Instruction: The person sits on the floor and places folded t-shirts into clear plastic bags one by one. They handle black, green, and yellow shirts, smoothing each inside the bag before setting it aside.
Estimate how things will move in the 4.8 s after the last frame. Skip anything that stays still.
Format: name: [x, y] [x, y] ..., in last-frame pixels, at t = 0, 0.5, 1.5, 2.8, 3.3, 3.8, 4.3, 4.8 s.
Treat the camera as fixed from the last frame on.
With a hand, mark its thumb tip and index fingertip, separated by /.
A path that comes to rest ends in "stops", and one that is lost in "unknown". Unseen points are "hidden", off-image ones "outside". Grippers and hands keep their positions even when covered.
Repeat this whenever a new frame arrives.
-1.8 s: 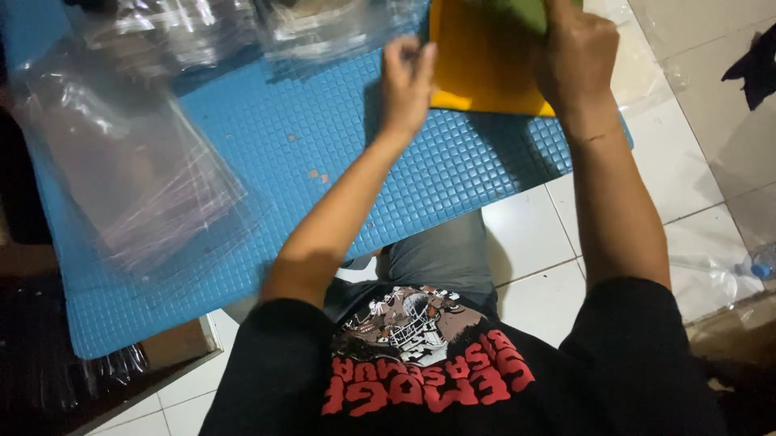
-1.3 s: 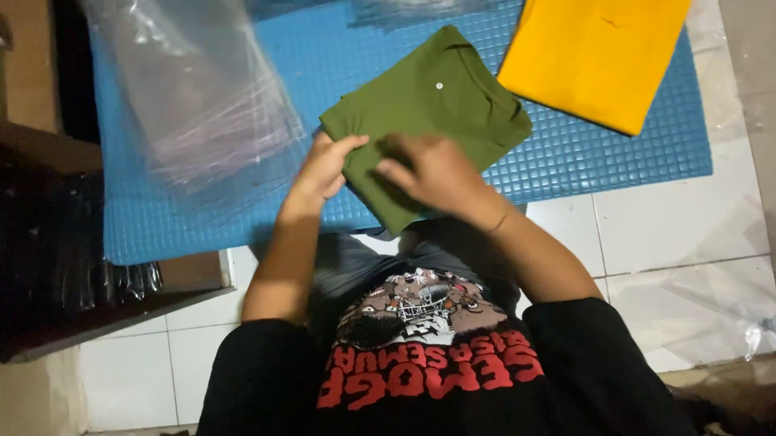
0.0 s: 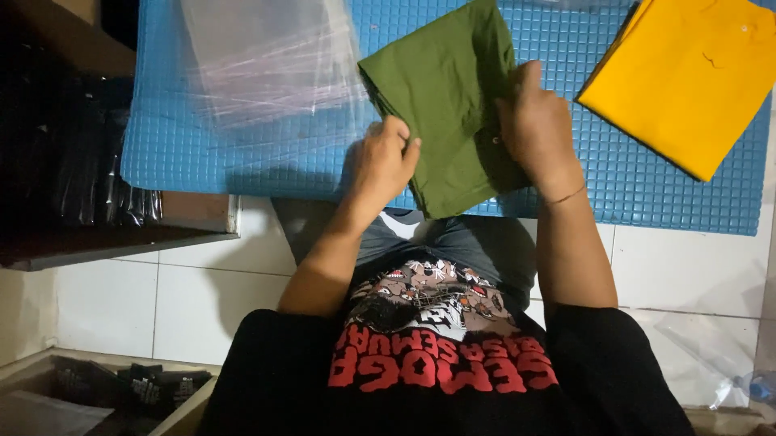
green folded t-shirt: [446, 107] [441, 97] [455, 90] [524, 112] [523, 114] [525, 122] [473, 146] [477, 123]
clear plastic bag: hidden hidden [270, 60] [339, 86] [352, 97] [384, 84] [397, 70] [395, 59]
left hand: [415, 139]/[402, 137] [396, 142]/[415, 131] [237, 89]/[241, 88] [379, 171]/[372, 158] [375, 168]/[378, 165] [387, 153]/[364, 107] [380, 134]/[390, 114] [401, 119]/[414, 96]
right hand: [505, 101]/[515, 78] [447, 154]/[456, 124] [472, 136]/[471, 117] [535, 154]/[539, 141] [537, 153]/[538, 143] [548, 178]/[544, 162] [506, 190]/[502, 170] [502, 170]/[496, 151]

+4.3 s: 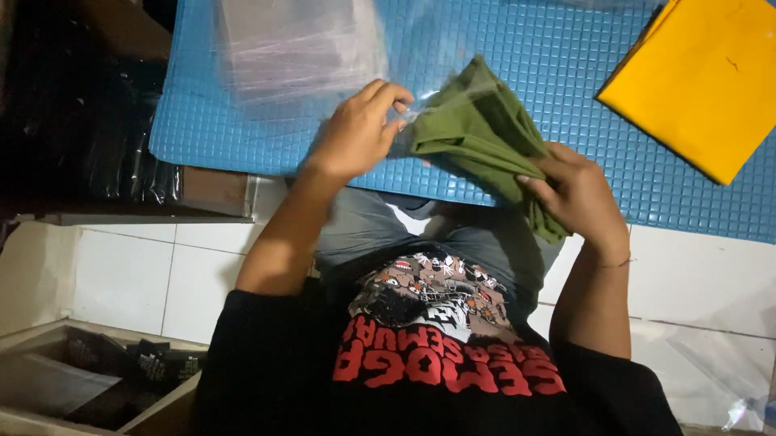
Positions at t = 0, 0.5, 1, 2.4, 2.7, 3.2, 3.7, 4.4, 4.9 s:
green folded t-shirt: [487, 136] [492, 112] [459, 92] [546, 50] [556, 54] [587, 76] [597, 75] [490, 76] [515, 111]
clear plastic bag: [418, 61] [417, 47] [459, 75] [532, 54] [538, 60] [566, 87] [575, 86] [519, 122] [529, 138]
left hand: [398, 122]/[409, 103] [419, 106]/[433, 85] [505, 226]/[511, 147] [524, 244]/[539, 175] [511, 221]/[509, 161] [456, 171]/[447, 167] [452, 190]/[449, 155] [347, 94]/[364, 67] [413, 79]/[424, 66]
right hand: [518, 181]/[515, 162] [515, 161]/[510, 142] [488, 156]/[491, 160] [544, 156]/[526, 148] [561, 158]/[545, 145] [571, 108]/[556, 81] [606, 129]/[570, 67] [502, 157]/[517, 127] [479, 147]/[481, 111]

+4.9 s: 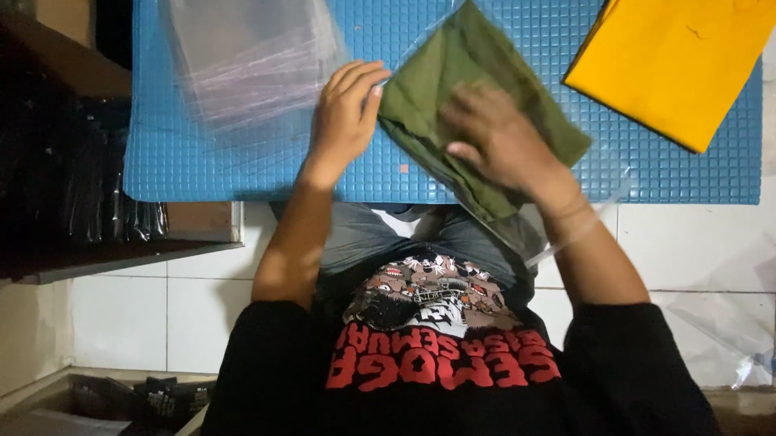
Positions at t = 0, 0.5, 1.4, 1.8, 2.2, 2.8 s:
green folded t-shirt: [479, 109] [478, 104] [471, 101] [465, 96] [462, 97] [446, 102]
clear plastic bag: [497, 133] [494, 124] [489, 121] [482, 118] [475, 119] [447, 128]
left hand: [375, 89]/[385, 74] [357, 79]/[367, 72] [391, 107]/[392, 67] [424, 146]/[438, 107] [446, 168]/[454, 131] [421, 126]/[418, 85]
right hand: [448, 150]/[446, 112] [414, 153]/[391, 114] [448, 136]/[456, 87] [499, 164]/[503, 137] [668, 154]/[660, 153] [487, 93]/[490, 65]

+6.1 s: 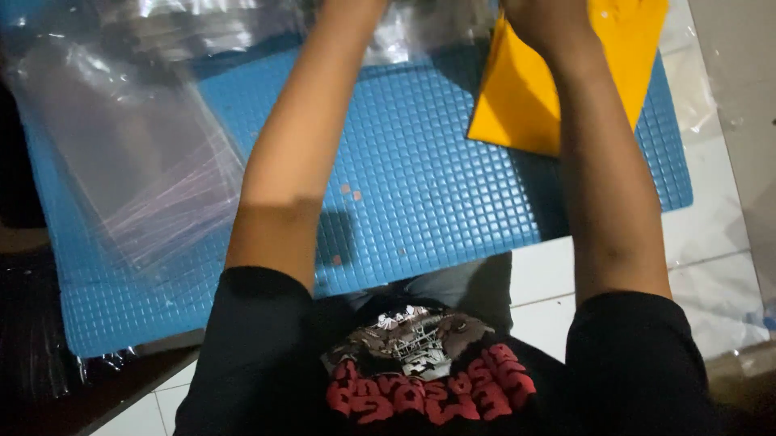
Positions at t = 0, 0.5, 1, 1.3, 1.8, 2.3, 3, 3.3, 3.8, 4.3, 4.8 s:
yellow folded t-shirt: hidden [530, 139] [397, 209] [369, 188] [358, 197] [366, 171] [360, 189] [371, 199] [386, 190] [377, 198] [357, 198]

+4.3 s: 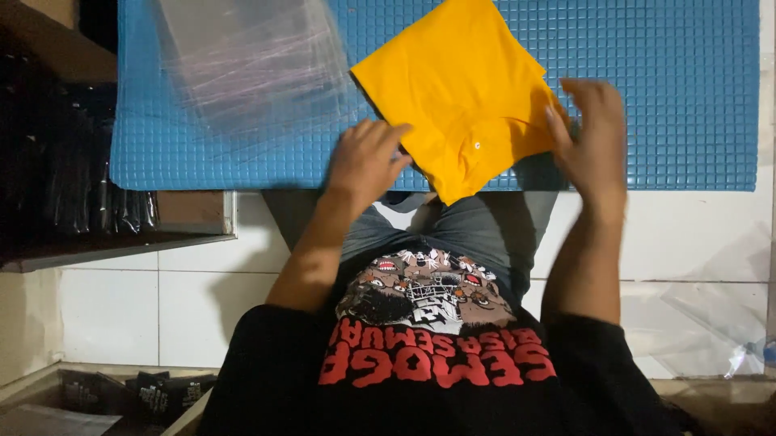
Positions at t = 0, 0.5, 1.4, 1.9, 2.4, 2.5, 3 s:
yellow folded t-shirt: [458, 99] [444, 89] [447, 78] [448, 78] [418, 133] [402, 141] [407, 106]
left hand: [407, 161]/[407, 125] [429, 130]/[429, 119] [242, 66]/[239, 56] [264, 98]/[267, 93] [328, 107]/[322, 91] [327, 100]/[328, 92] [336, 104]/[337, 91]
right hand: [547, 112]/[563, 85] [440, 125]/[460, 69] [443, 120]/[451, 92] [454, 112]/[464, 89] [464, 159]/[452, 145] [450, 156]/[437, 146] [437, 141]/[429, 117]

